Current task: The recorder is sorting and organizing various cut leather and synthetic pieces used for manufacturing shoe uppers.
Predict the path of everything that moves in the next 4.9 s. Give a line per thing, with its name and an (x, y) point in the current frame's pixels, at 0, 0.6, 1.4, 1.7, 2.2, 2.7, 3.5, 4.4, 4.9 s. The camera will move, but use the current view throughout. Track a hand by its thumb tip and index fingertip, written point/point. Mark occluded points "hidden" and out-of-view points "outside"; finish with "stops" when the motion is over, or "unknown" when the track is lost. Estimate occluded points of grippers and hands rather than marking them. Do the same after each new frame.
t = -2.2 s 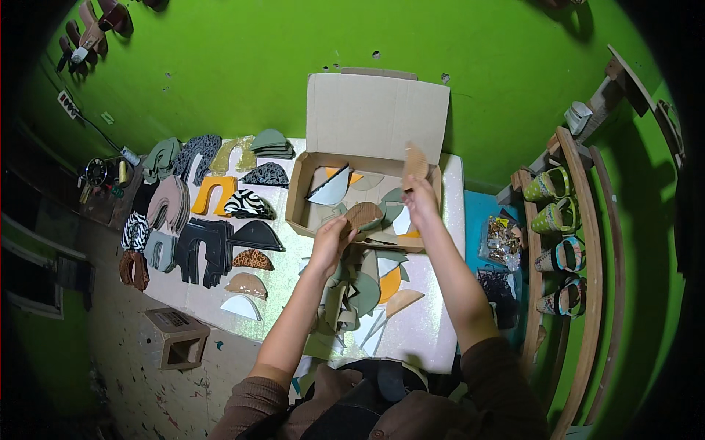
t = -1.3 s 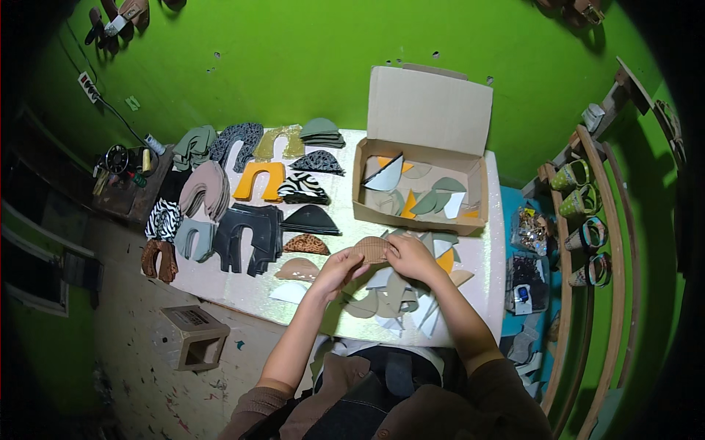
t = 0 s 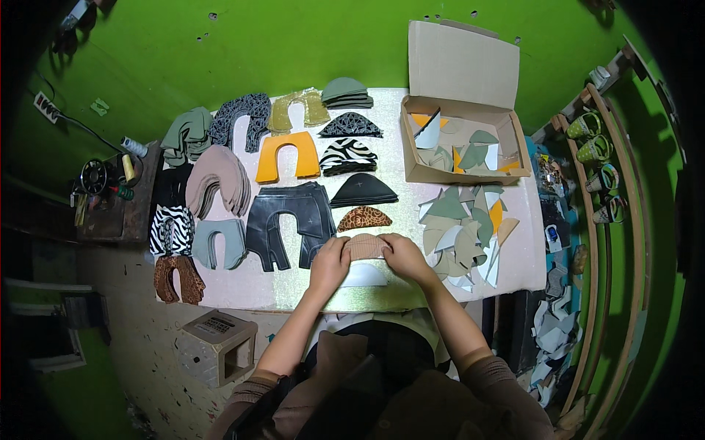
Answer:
left hand: (348, 249)/(346, 240) (357, 264)/(354, 238) (356, 264)/(356, 238) (355, 259)/(357, 234) (362, 270)/(358, 247) (368, 253)/(368, 241) (452, 251)/(444, 228) (463, 216)/(456, 215) (471, 225)/(467, 208)
right hand: (384, 249)/(380, 239) (380, 261)/(377, 233) (378, 263)/(375, 235) (379, 257)/(375, 230) (368, 272)/(364, 247) (386, 262)/(379, 242) (479, 228)/(486, 198) (487, 207)/(483, 202) (493, 202)/(487, 200)

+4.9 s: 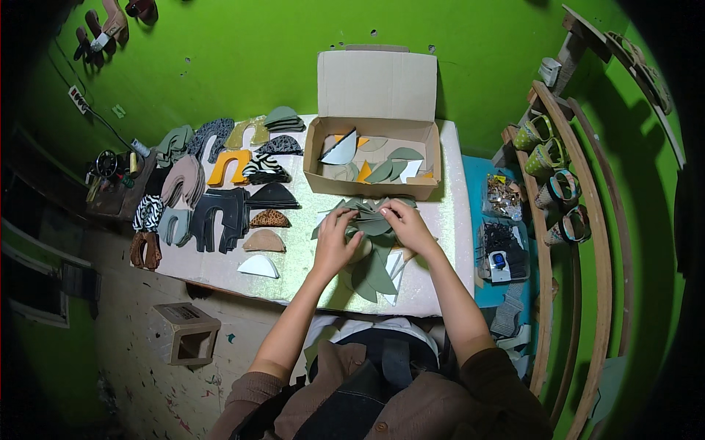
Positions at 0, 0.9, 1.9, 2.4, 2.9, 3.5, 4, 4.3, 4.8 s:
green half-moon leather pieces: hidden (365, 233) (366, 243) (359, 255) (346, 251) (308, 231) (266, 162) (275, 126) (278, 114)
left hand: (360, 233)/(353, 214) (364, 243)/(361, 239) (355, 241)/(355, 240) (355, 243)/(356, 243) (341, 252)/(342, 250) (299, 241)/(298, 236) (259, 175)/(256, 166) (266, 138)/(265, 131) (268, 132)/(267, 124)
right hand: (383, 209)/(381, 209) (375, 229)/(373, 228) (376, 233)/(376, 229) (364, 247)/(363, 239) (357, 263)/(354, 248) (322, 228)/(322, 221) (282, 166)/(282, 157) (289, 129)/(288, 121) (297, 124)/(298, 113)

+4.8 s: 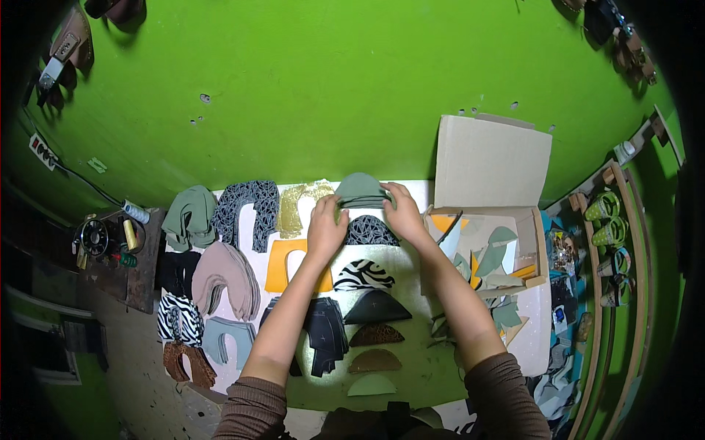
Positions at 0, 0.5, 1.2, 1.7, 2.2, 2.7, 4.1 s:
left hand: (345, 212)/(338, 197) (424, 318)/(424, 308) (446, 331)/(447, 319) (455, 329)/(449, 328) (467, 336)/(458, 325) (458, 338)/(453, 330) (441, 344)/(440, 322)
right hand: (386, 202)/(384, 185) (439, 319)/(431, 311) (482, 314)/(479, 304) (485, 314)/(481, 308) (473, 333)/(471, 321) (477, 335)/(473, 327) (464, 326)/(464, 312)

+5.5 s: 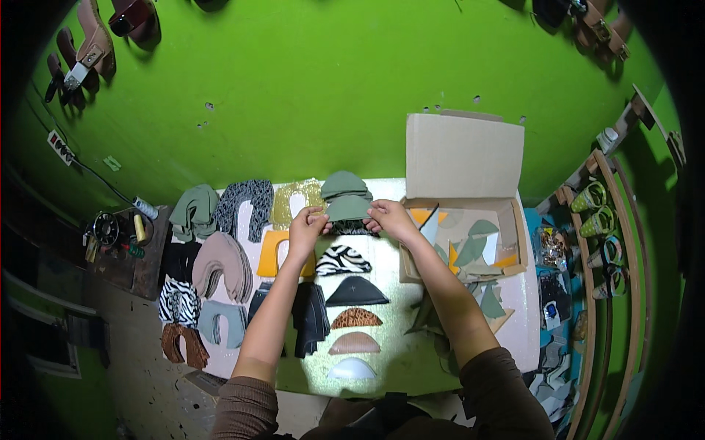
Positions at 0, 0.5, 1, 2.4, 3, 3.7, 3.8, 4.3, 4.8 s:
green half-moon leather pieces: (348, 208) (340, 182) stops
green half-moon leather pieces: hidden hidden hidden (429, 308) (427, 308) (440, 317) (441, 323) (434, 324) (448, 327)
left hand: (325, 216)/(321, 209) (323, 189)/(317, 182) (347, 237)/(348, 229) (427, 343)/(425, 335) (422, 331)/(417, 321) (423, 322)/(424, 315) (424, 325)/(425, 318) (417, 331)/(418, 319) (430, 335)/(432, 317)
right hand: (366, 210)/(365, 209) (360, 187)/(354, 182) (377, 237)/(369, 228) (440, 300)/(436, 289) (435, 297)/(434, 289) (456, 321)/(453, 310) (457, 330)/(456, 314) (462, 337)/(462, 330) (465, 312)/(463, 302)

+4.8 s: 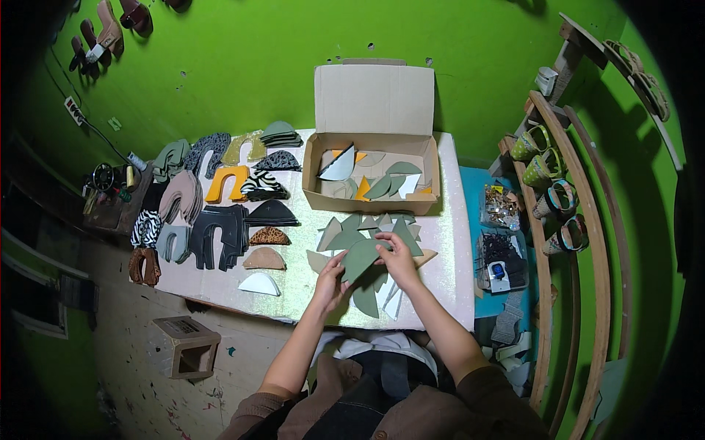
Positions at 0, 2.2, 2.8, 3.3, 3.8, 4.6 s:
green half-moon leather pieces: (359, 260) (361, 259) (361, 254) (352, 253) (328, 245) (288, 241)
green half-moon leather piece: (404, 234) (404, 234) (401, 234) (401, 244) (342, 235) hidden
left hand: (342, 267)/(347, 251) (351, 267)/(355, 261) (346, 259)/(352, 254) (337, 259)/(342, 252) (315, 248)/(324, 243) (274, 244)/(287, 240)
right hand: (377, 246)/(376, 236) (380, 256)/(380, 249) (404, 236)/(407, 222) (406, 232)/(403, 230) (358, 233)/(359, 227) (304, 241)/(308, 237)

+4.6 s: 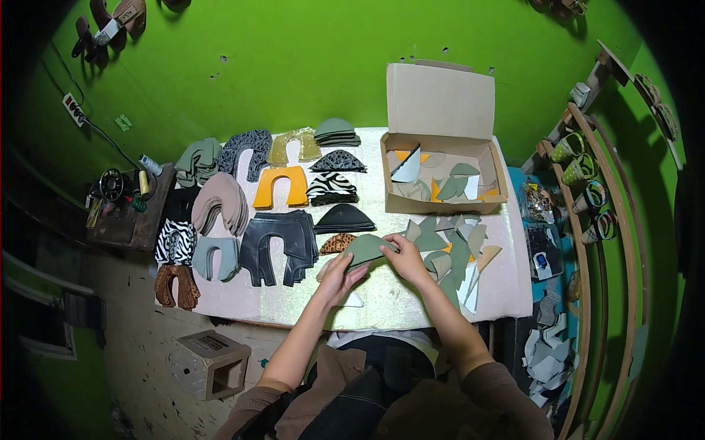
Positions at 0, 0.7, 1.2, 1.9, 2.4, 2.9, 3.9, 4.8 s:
green half-moon leather pieces: (367, 249) (353, 222) (338, 145) (334, 131) (336, 131) (334, 125) stops
left hand: (349, 252)/(358, 247) (339, 232)/(342, 226) (320, 154)/(322, 151) (329, 147)/(317, 127) (328, 147)/(321, 134) (329, 154)/(323, 134) (418, 275)/(406, 249) (443, 288)/(432, 254)
right hand: (381, 247)/(383, 242) (368, 225)/(369, 219) (355, 149)/(353, 141) (346, 143)/(349, 124) (346, 146)/(351, 130) (345, 155)/(342, 129) (449, 252)/(453, 234) (451, 262)/(446, 243)

